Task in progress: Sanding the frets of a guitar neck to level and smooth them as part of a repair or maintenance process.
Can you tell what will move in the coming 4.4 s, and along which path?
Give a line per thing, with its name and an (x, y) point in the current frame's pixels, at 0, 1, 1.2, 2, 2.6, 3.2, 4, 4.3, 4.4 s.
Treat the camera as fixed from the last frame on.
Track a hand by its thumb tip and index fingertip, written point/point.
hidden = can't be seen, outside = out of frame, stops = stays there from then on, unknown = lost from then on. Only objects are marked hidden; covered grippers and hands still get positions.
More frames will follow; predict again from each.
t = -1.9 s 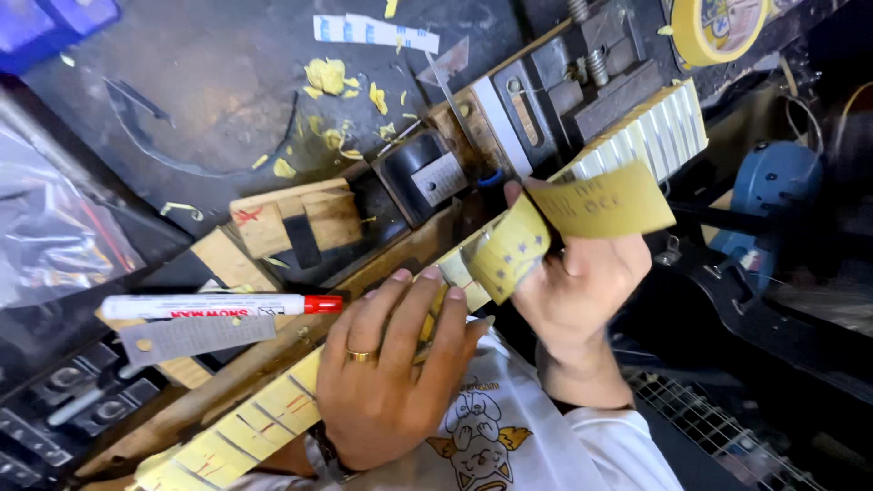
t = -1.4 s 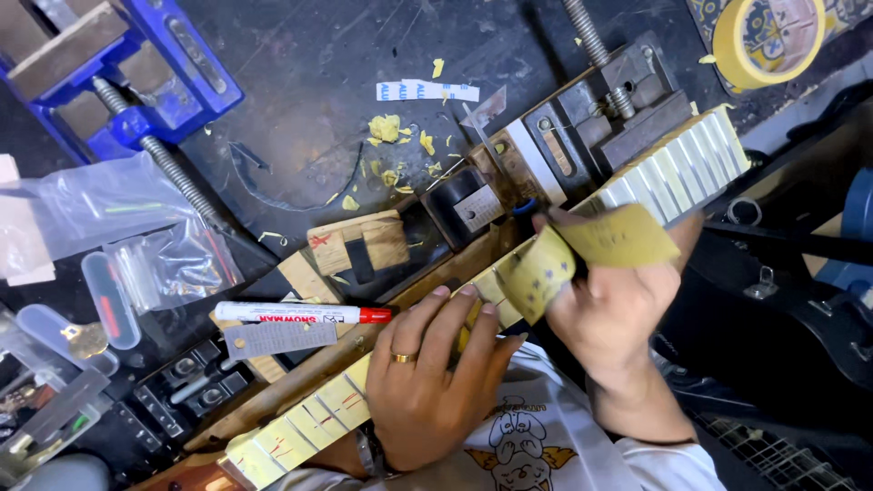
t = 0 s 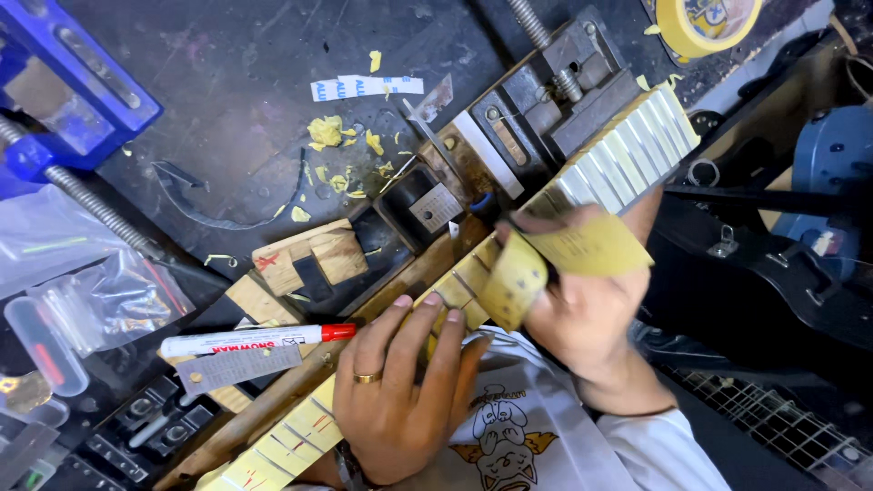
yellow-backed sandpaper strip: (548, 250) (558, 262) (585, 302) (572, 275) (582, 302) (606, 314) (591, 316) (524, 237) (588, 310)
left hand: (489, 339)/(460, 317) (488, 340)/(460, 314) (491, 338)/(463, 315) (490, 337)/(460, 315) (488, 336)/(462, 315) (495, 328)/(465, 311) (491, 324)/(462, 308) (494, 318)/(460, 304) (499, 322)/(462, 303)
right hand: (501, 238)/(516, 219) (509, 243)/(518, 223) (543, 273)/(550, 258) (525, 240)/(542, 236) (530, 265)/(547, 250) (574, 283)/(586, 271) (549, 284)/(562, 259) (564, 264)/(557, 262) (534, 260)/(545, 241)

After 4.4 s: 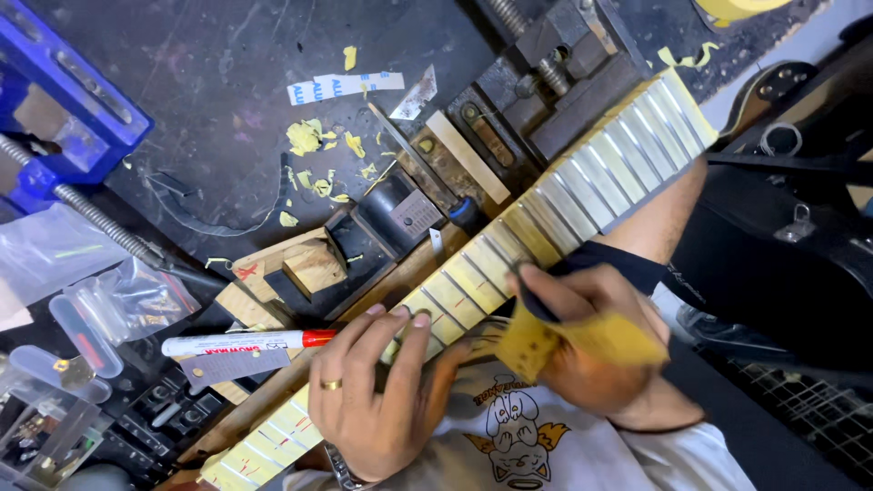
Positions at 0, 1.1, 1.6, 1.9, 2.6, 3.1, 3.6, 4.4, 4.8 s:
yellow-backed sandpaper strip: (557, 333) (504, 259) (484, 226) (565, 312) (533, 277) (597, 330) (485, 250) (622, 302) (593, 225)
left hand: (462, 340)/(422, 321) (466, 341)/(417, 308) (467, 339)/(419, 308) (468, 340)/(419, 305) (466, 341)/(417, 309) (466, 341)/(418, 313) (464, 346)/(416, 311) (467, 355)/(421, 334) (463, 357)/(422, 344)
right hand: (503, 275)/(513, 256) (494, 268)/(488, 235) (513, 258)/(499, 241) (511, 289)/(522, 260) (532, 289)/(520, 248) (535, 301)/(546, 288) (499, 256)/(493, 241) (578, 305)/(596, 312) (541, 243)/(567, 250)

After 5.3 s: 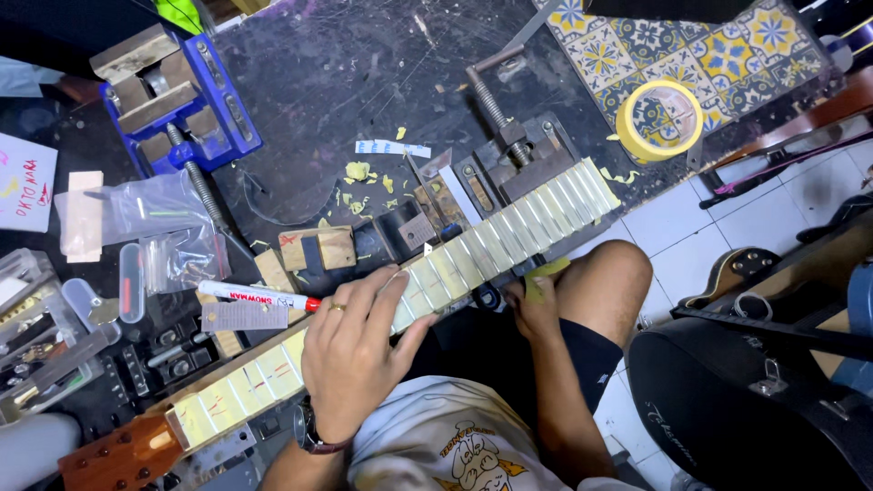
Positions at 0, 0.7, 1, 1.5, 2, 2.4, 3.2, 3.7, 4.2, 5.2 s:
right hand: (505, 284)/(519, 280) (498, 270)/(508, 260) (521, 282)/(536, 292) (527, 275)/(533, 282) (528, 271)/(536, 274) (518, 274)/(529, 280) (524, 281)/(538, 294) (523, 280)/(539, 300) (521, 279)/(535, 294) (522, 277)/(529, 282)

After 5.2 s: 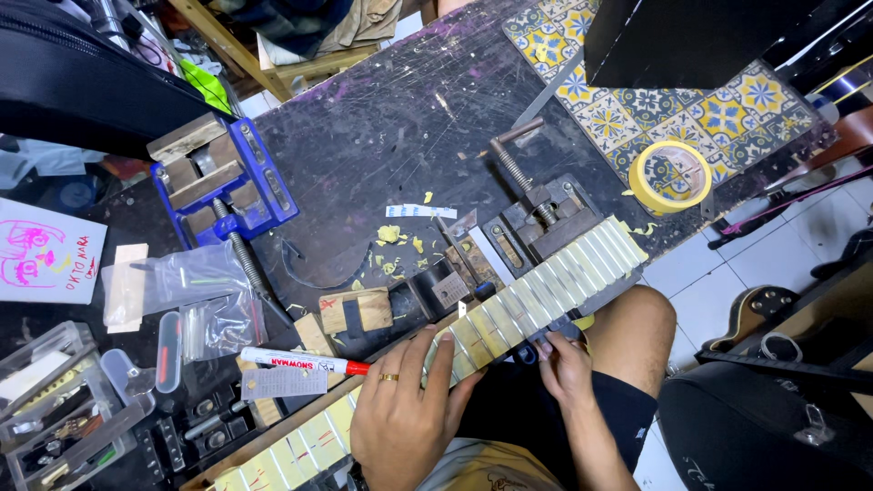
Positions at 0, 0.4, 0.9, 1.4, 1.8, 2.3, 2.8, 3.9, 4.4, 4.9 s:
yellow-backed sandpaper strip: (569, 327) (568, 328) (615, 356) (611, 382) (609, 382) (605, 379) (604, 378) (597, 398) stops
right hand: (546, 331)/(554, 336) (547, 331)/(555, 340) (589, 352)/(591, 355) (583, 382)/(577, 376) (578, 382)/(575, 376) (575, 381)/(571, 375) (574, 380)/(570, 375) (561, 405)/(559, 392) stops

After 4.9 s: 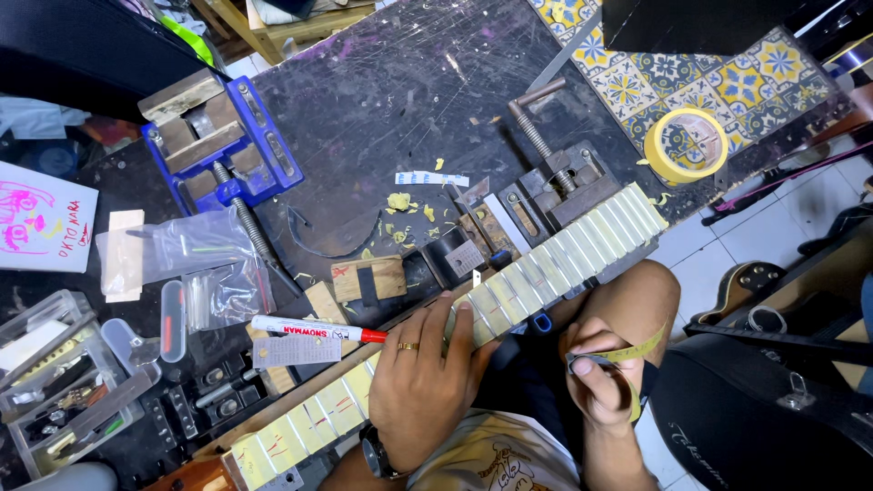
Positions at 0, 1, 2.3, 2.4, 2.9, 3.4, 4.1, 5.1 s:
yellow-backed sandpaper strip: (614, 356) (618, 359) (668, 426) (663, 425) (646, 411) (613, 437) (629, 422) (641, 437)
left hand: (501, 341)/(466, 309) (500, 344)/(468, 309) (591, 437)/(595, 406) (592, 438)/(592, 410) (605, 425)/(598, 406) (599, 414)/(588, 400) (590, 400)/(594, 398) (592, 413)/(605, 413)
right hand: (579, 365)/(577, 353) (581, 366)/(578, 355) (614, 432)/(605, 409) (614, 433)/(603, 410) (618, 425)/(604, 390) (577, 428)/(604, 400) (601, 413)/(600, 384) (598, 424)/(601, 399)

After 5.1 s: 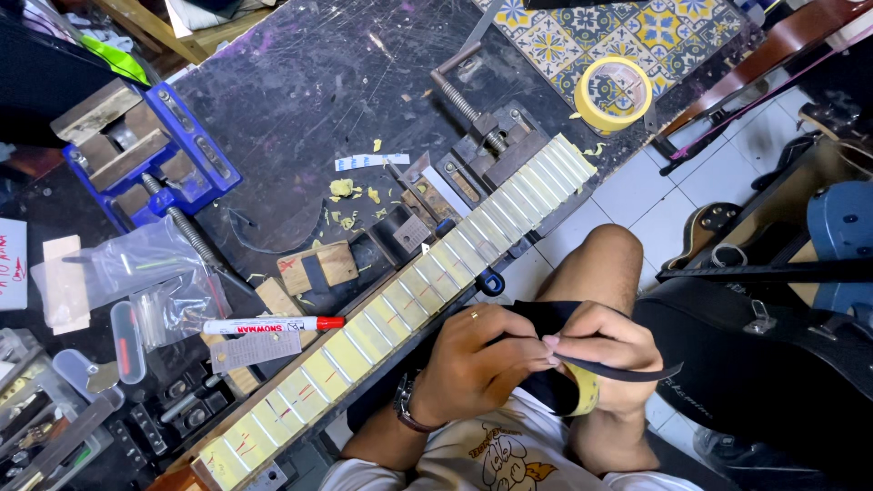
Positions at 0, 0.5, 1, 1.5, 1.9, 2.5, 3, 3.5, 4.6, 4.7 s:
yellow-backed sandpaper strip: (587, 368) (579, 369) (566, 353) (571, 329) (563, 311) (565, 317) (578, 331) (578, 365) (539, 375) (526, 369)
left hand: (536, 353)/(550, 351) (553, 372)/(556, 351) (523, 347)/(532, 335) (550, 349)/(553, 344) (547, 330)/(546, 320) (557, 332)/(553, 324) (550, 352)/(555, 348) (533, 361)/(541, 359) (480, 346)/(490, 342) (457, 343)/(479, 344)
right hand: (549, 365)/(550, 341) (551, 372)/(579, 342) (575, 361)/(582, 341) (599, 398)/(571, 351) (594, 397)/(562, 341) (594, 392)/(564, 349) (565, 408)/(561, 362) (659, 379)/(605, 359) (498, 346)/(489, 341) (496, 350)/(481, 338)

